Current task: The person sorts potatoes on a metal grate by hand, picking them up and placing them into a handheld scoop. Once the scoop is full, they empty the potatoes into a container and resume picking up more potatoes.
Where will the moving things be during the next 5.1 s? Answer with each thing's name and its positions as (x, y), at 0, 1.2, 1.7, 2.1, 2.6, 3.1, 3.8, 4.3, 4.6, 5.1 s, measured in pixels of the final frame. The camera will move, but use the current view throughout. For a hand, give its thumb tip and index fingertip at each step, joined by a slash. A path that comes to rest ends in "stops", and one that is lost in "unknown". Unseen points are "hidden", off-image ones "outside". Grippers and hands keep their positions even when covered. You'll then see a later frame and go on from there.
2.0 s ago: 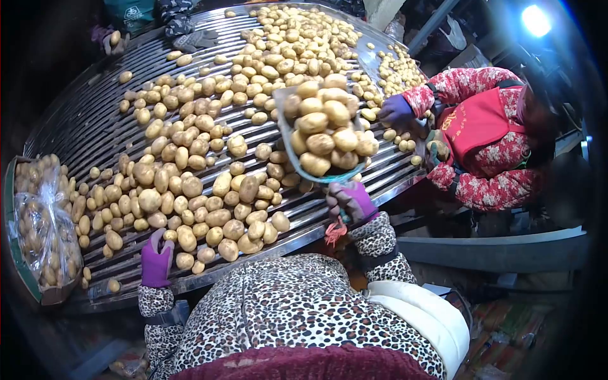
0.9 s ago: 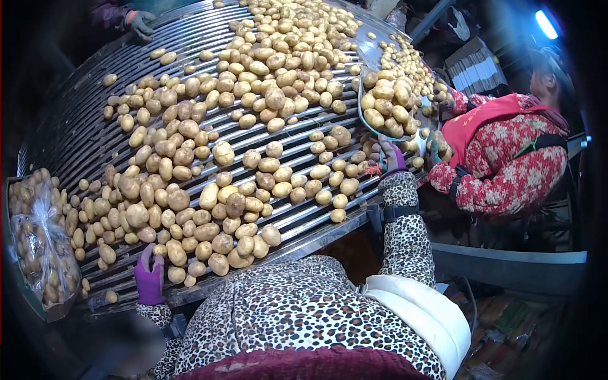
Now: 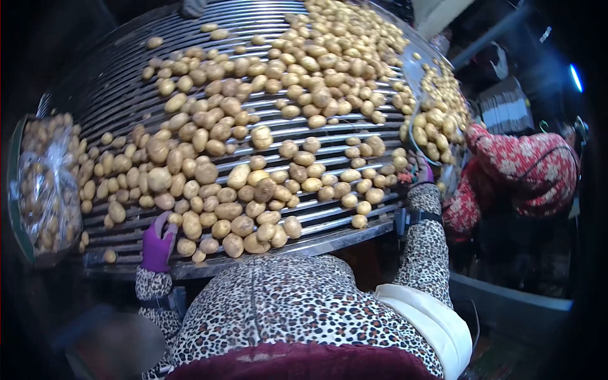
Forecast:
green metal scoop: (432, 133) (442, 139) (450, 138) (420, 134) (321, 66) (246, 17) (237, 18) (247, 19) (230, 32) (211, 4)
left hand: (173, 227)/(167, 213) (171, 222)/(168, 213) (171, 221)/(168, 214) (170, 222)/(169, 215) (170, 223)/(168, 215) (167, 219)/(165, 211) (166, 218)/(164, 210) (167, 216)/(165, 208) (167, 222)/(163, 213) (140, 195)/(120, 196)
right hand: (417, 150)/(409, 150) (418, 150)/(408, 150) (415, 155)/(408, 156) (393, 166)/(388, 169) (337, 121)/(336, 124) (258, 55)/(257, 59) (254, 52)/(254, 58) (256, 54)/(256, 59) (250, 65)/(248, 68) (287, 114)/(282, 114)

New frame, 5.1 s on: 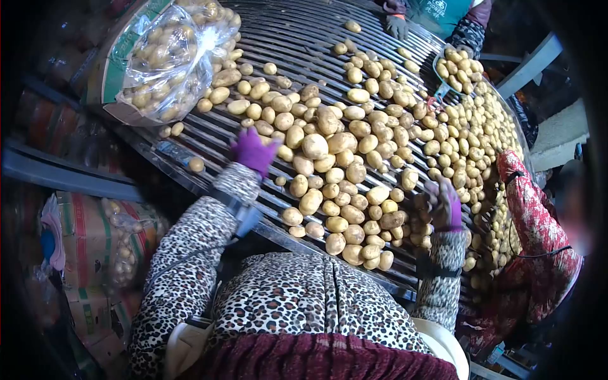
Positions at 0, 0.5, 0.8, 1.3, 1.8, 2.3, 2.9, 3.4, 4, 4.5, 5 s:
green metal scoop: (458, 72) (458, 72) (458, 72) (458, 72) (458, 72) (458, 72) (458, 72) (458, 72) (458, 72) (458, 72) (414, 102)
left hand: (277, 141)/(252, 126) (247, 101)/(239, 87) (320, 113)/(304, 87) (409, 175)/(426, 160) (205, 173)/(207, 148) (279, 212)/(300, 169) (409, 211)/(412, 173) (325, 83)/(315, 67) (453, 143)/(449, 115) (384, 81)/(371, 73) (375, 98)/(373, 92)
right hand: (444, 182)/(436, 176) (442, 277)/(454, 271) (438, 278)/(448, 273) (434, 281)/(445, 274) (436, 278)/(447, 272) (439, 278)/(450, 272) (440, 279)/(450, 272) (439, 279)/(449, 272) (442, 276)/(453, 270) stops

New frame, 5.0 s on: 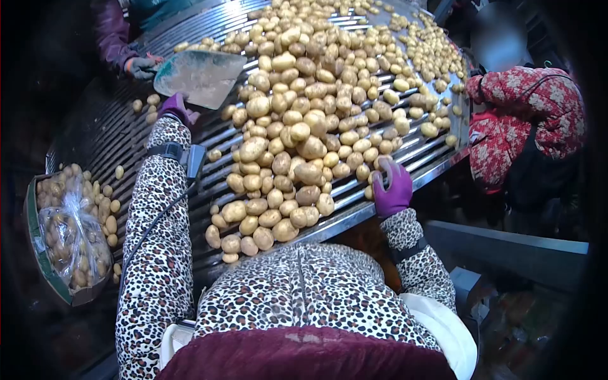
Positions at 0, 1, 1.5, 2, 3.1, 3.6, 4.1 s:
green metal scoop: (199, 78) (194, 191) (175, 235) (174, 239) (138, 249) (144, 242) (153, 241)
left hand: (189, 100)/(186, 95) (129, 249)/(134, 234) (147, 289)/(153, 270) (191, 281)/(196, 277) (164, 269)/(169, 268) (171, 270)/(174, 267) (177, 271)/(180, 268)
right hand: (376, 174)/(382, 162) (248, 189)/(241, 192) (224, 175)/(225, 176) (209, 175)/(208, 175) (233, 255)/(212, 244) (343, 143)/(332, 113) (330, 228)/(317, 222)

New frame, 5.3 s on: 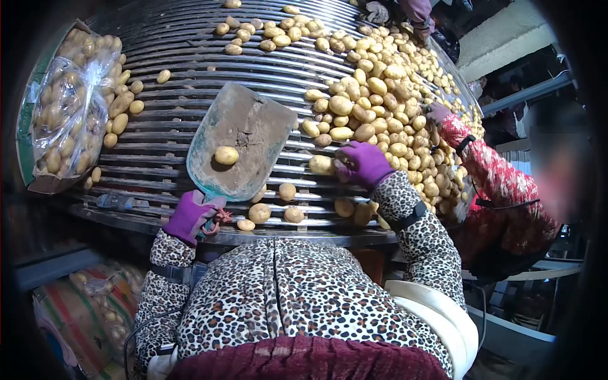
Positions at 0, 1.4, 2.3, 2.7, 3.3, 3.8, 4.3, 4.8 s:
oval yellow potato: (226, 155) (234, 168) (229, 168) (215, 171) (220, 178) (215, 179) (216, 177) (221, 175)
oval yellow potato: (322, 165) (243, 149) (243, 149) (242, 148) (228, 167) (222, 164) (228, 162) (230, 158)
oval yellow potato: hidden hidden (392, 150) (227, 168) (244, 151) (237, 174) stops
oval yellow potato: hidden (341, 145) (341, 145) (334, 130) (266, 148) (237, 152) (241, 150) (245, 148)
oval yellow potato: hidden hidden hidden hidden hidden hidden (214, 152) (221, 140)
right hand: (340, 163)/(339, 148) (346, 200)/(350, 168) (383, 151)/(393, 141) (332, 147)/(331, 137) (320, 129)/(323, 103) (407, 146)/(409, 130) (320, 154)/(323, 126) (336, 166)/(337, 158)

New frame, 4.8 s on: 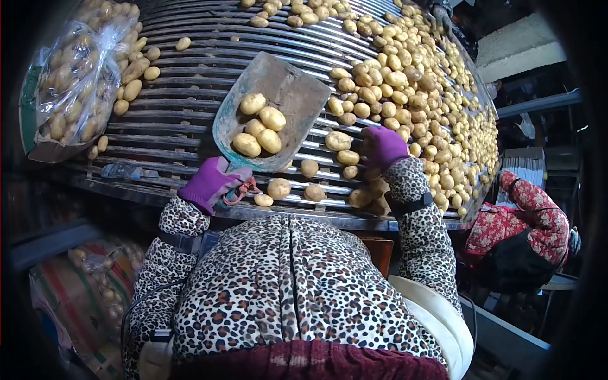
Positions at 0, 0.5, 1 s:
right hand: (364, 142)/(364, 134) (304, 198)/(292, 185) (321, 196)/(317, 185)

